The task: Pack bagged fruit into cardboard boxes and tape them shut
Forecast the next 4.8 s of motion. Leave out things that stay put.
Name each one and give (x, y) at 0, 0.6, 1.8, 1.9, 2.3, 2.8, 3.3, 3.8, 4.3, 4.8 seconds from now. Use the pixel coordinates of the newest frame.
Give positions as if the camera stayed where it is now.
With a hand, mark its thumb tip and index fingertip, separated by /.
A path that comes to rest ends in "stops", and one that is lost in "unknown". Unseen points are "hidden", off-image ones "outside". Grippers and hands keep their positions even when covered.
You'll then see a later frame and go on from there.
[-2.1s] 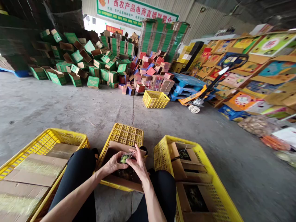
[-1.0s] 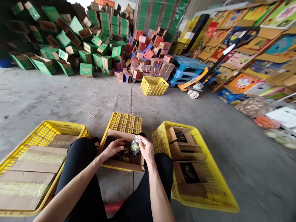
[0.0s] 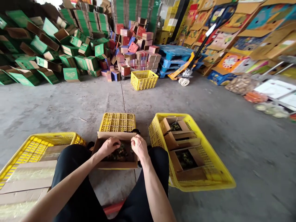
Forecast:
green fruit in clear bag: hidden (116, 146) (116, 139) (118, 138) (119, 137) (116, 143) (117, 141) stops
left hand: (119, 145)/(119, 145) (111, 141)/(112, 139) (111, 141)/(115, 139) (112, 141)/(114, 141) (111, 141)/(111, 143) (108, 138)/(114, 141) (112, 144)/(112, 137) (110, 140)/(110, 143) (109, 139)/(113, 137) (111, 142)/(113, 136)
right hand: (134, 141)/(130, 142) (121, 140)/(118, 139) (122, 136)/(122, 138) (124, 135)/(125, 136) (125, 134)/(126, 134) (123, 137)/(122, 138) (120, 138)/(121, 135) (119, 139)/(121, 135) (123, 136)/(123, 135) (120, 139)/(120, 137)

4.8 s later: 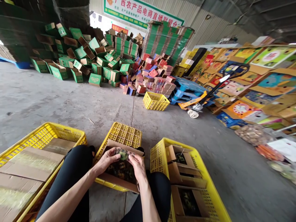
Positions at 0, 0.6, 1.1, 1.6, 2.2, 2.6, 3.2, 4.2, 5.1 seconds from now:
left hand: (120, 155)/(122, 149) (120, 156)/(119, 151) (121, 155)/(122, 149) (119, 152)/(121, 154) (118, 151)/(118, 154) (120, 158)/(119, 156) (119, 158)/(119, 156) (122, 159)/(123, 153) (117, 150)/(117, 153)
right hand: (129, 154)/(127, 152) (130, 157)/(130, 152) (130, 154)/(130, 150) (132, 153)/(130, 152) (127, 157)/(127, 152) (133, 162)/(129, 161) (121, 173)/(117, 172) (130, 154)/(129, 151) (132, 153)/(131, 156)

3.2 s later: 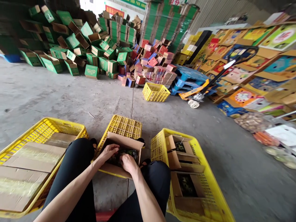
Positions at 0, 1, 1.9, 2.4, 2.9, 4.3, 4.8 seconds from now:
left hand: (120, 149)/(120, 147) (123, 149)/(123, 144) (118, 141)/(118, 144) (118, 140)/(117, 144) (121, 145)/(121, 147) (122, 146)/(124, 142) (119, 143)/(122, 141)
right hand: (123, 162)/(119, 162) (130, 145)/(129, 142) (132, 144)/(132, 146) (131, 144)/(130, 143) (131, 144)/(130, 143) (131, 144)/(131, 145) (130, 144)/(129, 145)

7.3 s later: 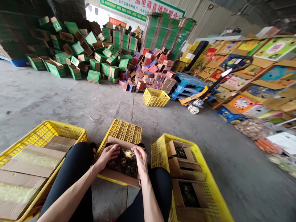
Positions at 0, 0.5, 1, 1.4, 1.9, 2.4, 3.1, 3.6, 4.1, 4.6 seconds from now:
yellow fruit in clear bag: hidden hidden hidden hidden (123, 157) (125, 151) (126, 153) (127, 153) (125, 150) (124, 151)
left hand: (117, 144)/(120, 145) (118, 147)/(118, 146) (119, 148)/(118, 147) (118, 148)/(118, 147) (118, 148)/(118, 146) (122, 151)/(125, 150) unknown
right hand: (135, 148)/(133, 148) (132, 157)/(128, 157) (125, 161)/(123, 160) (124, 163)/(122, 154) (126, 158)/(124, 157) (129, 150)/(129, 146) (132, 147)/(130, 146) (133, 147)/(130, 149) (129, 149)/(128, 146) (126, 153)/(126, 148)

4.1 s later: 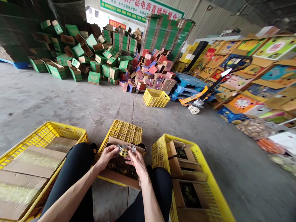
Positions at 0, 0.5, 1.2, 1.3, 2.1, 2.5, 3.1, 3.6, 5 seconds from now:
left hand: (119, 148)/(118, 151) (120, 149)/(121, 144) (121, 151)/(122, 148) (121, 151)/(122, 149) (119, 150)/(119, 147) (120, 151)/(120, 148) (120, 149)/(119, 152) (119, 147)/(117, 150) (123, 157)/(123, 144)
right hand: (129, 150)/(128, 147) (126, 153)/(126, 148) (129, 151)/(129, 147) (129, 151)/(129, 147) (120, 167)/(115, 166) (125, 161)/(121, 161) (128, 151)/(128, 148) (129, 152)/(130, 147) (133, 151)/(133, 152)

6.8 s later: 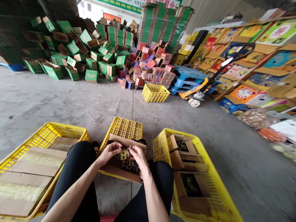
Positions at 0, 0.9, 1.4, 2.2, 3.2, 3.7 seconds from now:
yellow fruit in clear bag: (123, 154) (123, 148) (122, 147) (122, 148) (125, 148) (125, 148)
left hand: (122, 150)/(122, 147) (118, 143)/(117, 146) (116, 141)/(117, 143) (119, 144)/(118, 140) (121, 147)/(123, 145) (119, 143)/(122, 141)
right hand: (129, 148)/(128, 149) (130, 145)/(127, 146) (130, 145)/(128, 145) (131, 147)/(128, 143) (131, 146)/(128, 146) (128, 148)/(128, 143)

